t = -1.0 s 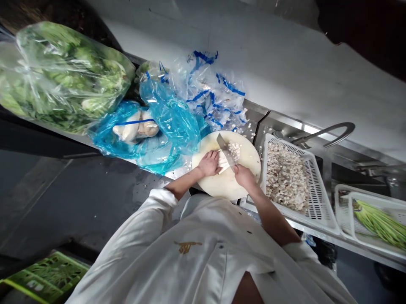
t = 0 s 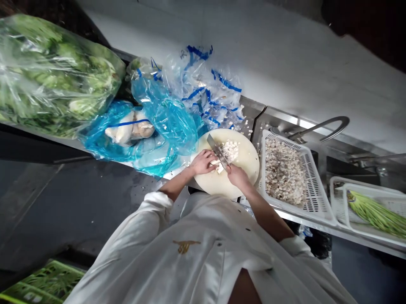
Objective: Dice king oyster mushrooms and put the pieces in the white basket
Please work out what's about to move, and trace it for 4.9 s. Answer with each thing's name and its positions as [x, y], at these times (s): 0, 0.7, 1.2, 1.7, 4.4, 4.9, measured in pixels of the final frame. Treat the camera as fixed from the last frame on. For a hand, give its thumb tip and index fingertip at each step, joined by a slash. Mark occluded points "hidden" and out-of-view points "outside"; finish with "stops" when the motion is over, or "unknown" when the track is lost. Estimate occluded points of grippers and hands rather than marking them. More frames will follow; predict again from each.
steel cleaver with black handle: [219, 154] [217, 157] [214, 163] [215, 170] hidden hidden
bunch of chopped mushroom pieces: [226, 155] [224, 153] [223, 156] [224, 155] [232, 144] [232, 144]
left hand: [216, 166]/[217, 159] [213, 170]/[214, 162] [211, 173]/[212, 167] [210, 176]/[211, 172] unknown
right hand: [229, 166]/[229, 169] [225, 172]/[226, 175] [225, 176]/[225, 179] [227, 182]/[227, 186] outside unknown

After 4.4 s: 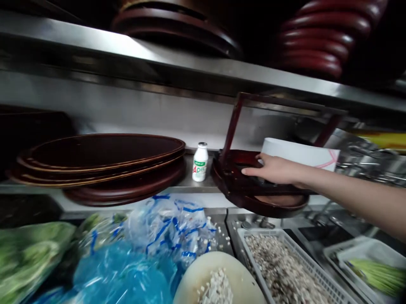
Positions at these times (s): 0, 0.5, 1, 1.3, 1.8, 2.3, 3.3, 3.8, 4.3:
steel cleaver with black handle: hidden hidden outside outside outside outside [277, 294] outside outside
bunch of chopped mushroom pieces: [217, 289] [217, 289] [215, 303] outside [217, 301] [240, 296] [217, 301] [216, 290] outside

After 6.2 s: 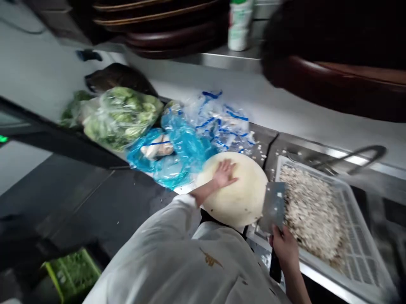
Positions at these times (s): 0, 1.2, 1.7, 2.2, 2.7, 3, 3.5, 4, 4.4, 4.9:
steel cleaver with black handle: [274, 211] [279, 211] outside [276, 205] [205, 174] [184, 161] [206, 114] [203, 133] [193, 161] [190, 156]
empty crumpled blue plastic bag: [188, 142] [188, 142] [188, 142] [188, 142] [188, 142] [188, 142] [197, 111] [190, 121] stops
clear mushroom pack with blue tape: [157, 147] [157, 147] [157, 147] [157, 147] [157, 149] [157, 148] [152, 147] [179, 167] [173, 165] [172, 167]
left hand: [238, 180]/[235, 165] [286, 189]/[285, 186] [347, 248]/[343, 248] [203, 183]/[204, 183] [164, 152]/[161, 145] [163, 152]/[160, 143] [149, 141]/[151, 141] [191, 169]/[191, 163] [165, 145]/[164, 141] [176, 158]/[169, 150]
right hand: [273, 224]/[272, 231] [277, 223]/[277, 215] [401, 281]/[393, 272] unknown

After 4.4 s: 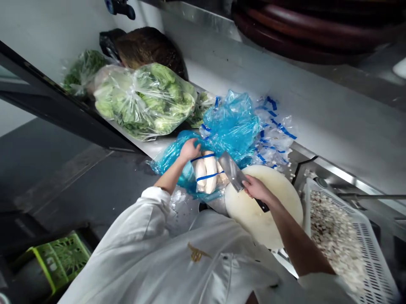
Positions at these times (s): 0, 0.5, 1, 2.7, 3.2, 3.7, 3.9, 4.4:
steel cleaver with black handle: [234, 173] [226, 164] [225, 171] [281, 208] [281, 208] [281, 207] [280, 208] [284, 210]
large king oyster mushroom: hidden hidden hidden hidden hidden [217, 181] [233, 174] [264, 182]
left hand: [200, 146]/[198, 140] [209, 163]/[201, 152] [210, 162]/[201, 151] [211, 152]/[208, 149] unknown
right hand: [242, 181]/[241, 182] [226, 167]/[228, 169] [227, 178]/[228, 180] [285, 229]/[280, 226] [285, 229]/[280, 225] [286, 229]/[280, 221] [285, 228]/[280, 220] [288, 230]/[282, 230]

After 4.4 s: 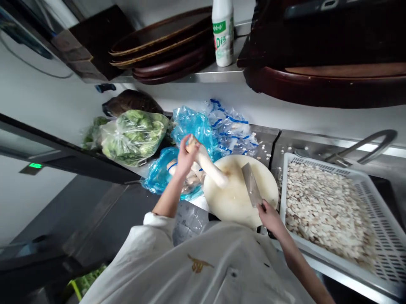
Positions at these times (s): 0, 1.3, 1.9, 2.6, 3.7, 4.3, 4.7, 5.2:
steel cleaver with black handle: [252, 187] [230, 173] [240, 183] [237, 182] [240, 183] [232, 183] [240, 195] [235, 187]
large king oyster mushroom: [208, 164] [229, 184] [236, 190] [235, 189] [236, 187] [233, 186] [236, 187] [236, 184]
left hand: [199, 148]/[192, 138] [228, 177]/[228, 178] [227, 179]/[228, 177] [228, 180]/[229, 177] [227, 184]/[228, 179] [228, 184]/[229, 180] [228, 186]/[228, 181] [225, 184]/[227, 180]
right hand: [258, 204]/[256, 206] [236, 189]/[238, 193] [248, 201]/[250, 206] [242, 199]/[246, 206] [249, 202]/[251, 209] [238, 197]/[242, 203] [248, 214]/[251, 220] [245, 207]/[247, 211]

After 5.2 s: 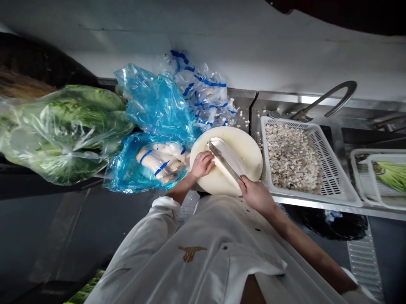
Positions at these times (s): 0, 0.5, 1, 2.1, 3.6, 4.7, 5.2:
steel cleaver with black handle: [226, 164] [216, 155] [222, 159] [236, 170] [251, 167] [250, 162] [246, 163]
large king oyster mushroom: [224, 160] [220, 156] [224, 157] [229, 162] [229, 162] [225, 166] [230, 167]
left hand: [214, 163]/[214, 158] [213, 161]/[213, 157] [214, 167]/[213, 161] [219, 165]/[220, 161] [224, 171]/[234, 157] [226, 154]/[233, 151] [227, 162]/[234, 154]
right hand: [240, 182]/[241, 184] [224, 169]/[226, 172] [232, 175]/[235, 179] [247, 188]/[250, 192] [258, 184]/[256, 187] [257, 177]/[254, 179] [253, 179]/[252, 181]

